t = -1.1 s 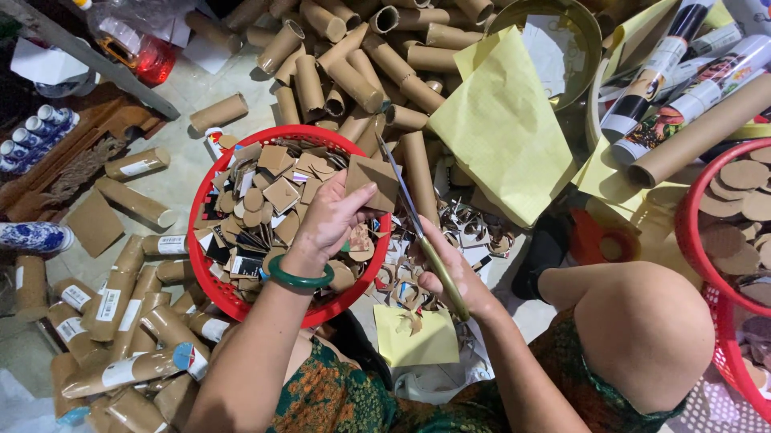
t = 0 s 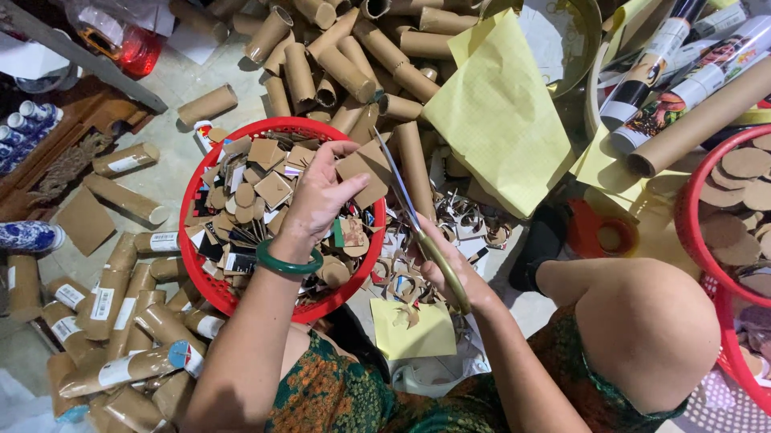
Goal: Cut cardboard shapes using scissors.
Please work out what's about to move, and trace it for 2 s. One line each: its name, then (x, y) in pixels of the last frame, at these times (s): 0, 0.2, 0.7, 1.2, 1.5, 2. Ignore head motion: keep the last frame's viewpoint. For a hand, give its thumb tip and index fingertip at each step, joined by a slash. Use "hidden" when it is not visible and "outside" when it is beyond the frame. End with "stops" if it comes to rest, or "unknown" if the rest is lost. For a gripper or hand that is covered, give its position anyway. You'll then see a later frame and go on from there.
brown cardboard piece: (366, 172) (365, 175) (370, 181) (371, 182) (378, 194) (356, 183)
left hand: (366, 177)/(361, 145) (366, 178)/(359, 151) (364, 177)/(357, 156) (363, 177)/(353, 157) (375, 191)/(366, 174) (359, 171)/(354, 162)
right hand: (418, 268)/(418, 214) (420, 269)/(414, 217) (424, 267)/(412, 217) (425, 261)/(407, 227) (432, 265)/(404, 223) (414, 267)/(392, 239)

